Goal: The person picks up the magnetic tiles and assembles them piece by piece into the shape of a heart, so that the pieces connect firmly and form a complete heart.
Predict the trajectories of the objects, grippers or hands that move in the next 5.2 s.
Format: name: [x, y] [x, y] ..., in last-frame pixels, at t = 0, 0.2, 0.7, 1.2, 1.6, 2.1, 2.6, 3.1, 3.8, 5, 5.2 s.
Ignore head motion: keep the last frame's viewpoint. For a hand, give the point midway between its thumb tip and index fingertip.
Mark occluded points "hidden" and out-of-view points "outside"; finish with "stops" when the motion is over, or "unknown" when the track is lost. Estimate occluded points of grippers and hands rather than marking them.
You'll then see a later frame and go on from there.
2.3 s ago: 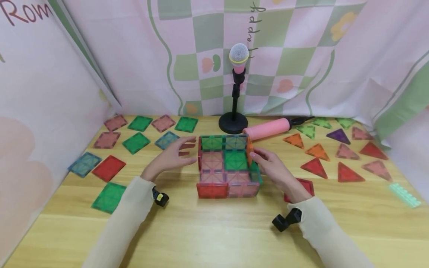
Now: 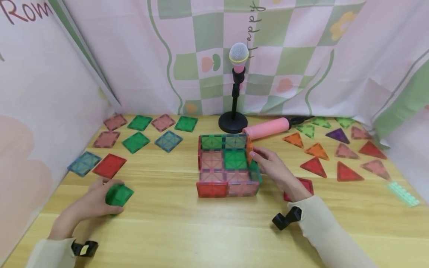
green square tile: [119, 196] [131, 193] [176, 179] [194, 171] [198, 174] [197, 172] stops
red square tile: [300, 188] [300, 188] [300, 188] [300, 188] [300, 188] [300, 188] [300, 188] [298, 188] [267, 146] [239, 144] [240, 144]
left hand: [134, 196] [143, 193] [184, 176] [203, 169] [209, 173] [210, 171] [210, 170] [209, 167] [208, 167] [205, 166] [197, 158]
right hand: [259, 149] [259, 149] [259, 149] [259, 149] [259, 149] [261, 150] [296, 168] [302, 190] [273, 147] [251, 142] [252, 142]

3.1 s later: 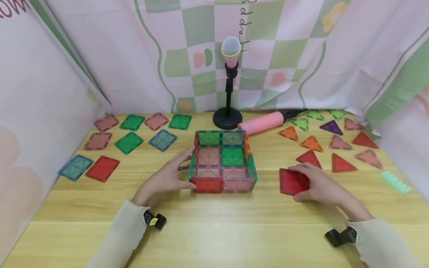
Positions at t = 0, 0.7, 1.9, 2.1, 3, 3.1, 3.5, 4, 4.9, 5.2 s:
red square tile: [294, 182] [262, 142] [235, 141] stops
blue square tile: [162, 140] [162, 140] [162, 140] [162, 140] [171, 137] [175, 131] [207, 136] [209, 140] stops
green square tile: [180, 121] [180, 121] [180, 121] [180, 121] [180, 121] [180, 121] [180, 121] [180, 121] [183, 123] [185, 131]
left hand: [205, 165] [204, 165] [201, 165] [192, 156] [180, 135] [184, 132] [217, 135] [221, 138] [192, 124] [194, 132]
right hand: [298, 184] [268, 143] [246, 138] stops

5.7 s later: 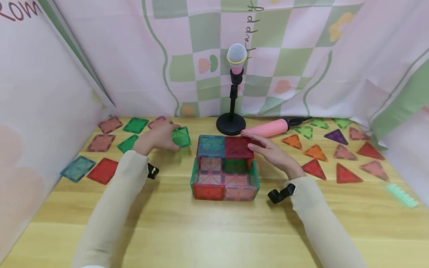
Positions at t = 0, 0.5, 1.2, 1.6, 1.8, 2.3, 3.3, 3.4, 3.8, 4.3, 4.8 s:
green square tile: [180, 137] [208, 148] [244, 171] stops
red square tile: [103, 170] [103, 170] [103, 170] [103, 170] [103, 170] [103, 170] [140, 165] [155, 161] [206, 164] [211, 169] [210, 170]
left hand: [189, 138] [215, 148] [253, 172] [246, 169] [220, 156] [132, 158] [152, 162] [166, 158] [217, 162] [224, 167] [214, 159]

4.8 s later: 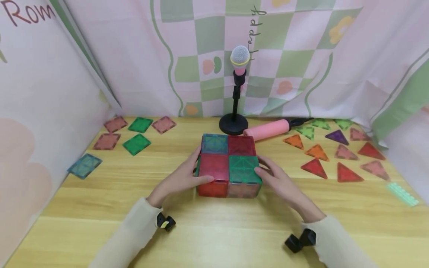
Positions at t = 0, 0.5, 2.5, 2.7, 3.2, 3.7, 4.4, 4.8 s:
box of magnetic tiles: [229, 166] [214, 166] [200, 133] stops
red square tile: [241, 145] [228, 145] [209, 114] stops
blue square tile: [214, 144] [201, 144] [187, 115] stops
green square tile: [245, 170] [230, 168] [211, 130] stops
red square tile: [214, 167] [200, 167] [187, 131] stops
red triangle tile: [315, 167] [315, 167] [314, 167] [314, 167] [301, 170] [279, 168] [259, 169] [238, 171]
left hand: [217, 158] [202, 160] [189, 130] [188, 129] [188, 130] [187, 130] [187, 131] [188, 136]
right hand: [265, 159] [247, 167] [329, 161] [325, 166] [312, 172] [287, 171] [268, 168] [248, 171]

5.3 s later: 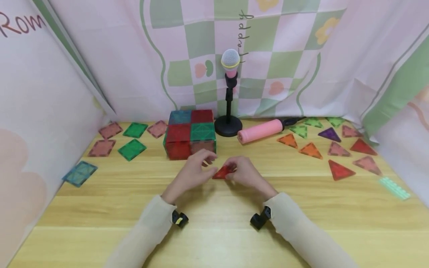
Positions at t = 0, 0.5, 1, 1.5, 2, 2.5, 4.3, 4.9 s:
red triangle tile: [339, 171] [339, 171] [339, 171] [338, 170] [318, 172] [266, 165] [233, 167] [233, 168]
orange triangle tile: [310, 150] [310, 150] [310, 150] [310, 150] [310, 150] [310, 150] [308, 149] [295, 160]
left hand: [224, 162] [231, 171] [231, 173] [231, 172] [232, 173] [231, 172] [237, 171] [237, 171]
right hand: [234, 174] [235, 175] [298, 160] [346, 170] [329, 170] [280, 167] [314, 146] [303, 156]

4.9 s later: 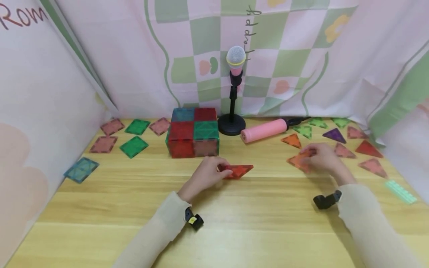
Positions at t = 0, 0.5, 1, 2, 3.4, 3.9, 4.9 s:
red triangle tile: [228, 172] [228, 172] [227, 172] [188, 170] [164, 167] [164, 167] [166, 170]
red triangle tile: [241, 170] [240, 171] [239, 171] [201, 167] [176, 162] stops
orange triangle tile: [300, 161] [262, 170] [250, 172] [212, 167] [189, 161] stops
orange triangle tile: [292, 140] [292, 140] [292, 140] [292, 141] [293, 148] [276, 159] [237, 176]
left hand: [240, 171] [240, 171] [240, 171] [201, 169] [177, 166] [177, 166] [176, 150]
right hand: [308, 157] [270, 170] [256, 173] [300, 144] [300, 148] [284, 156] [245, 176]

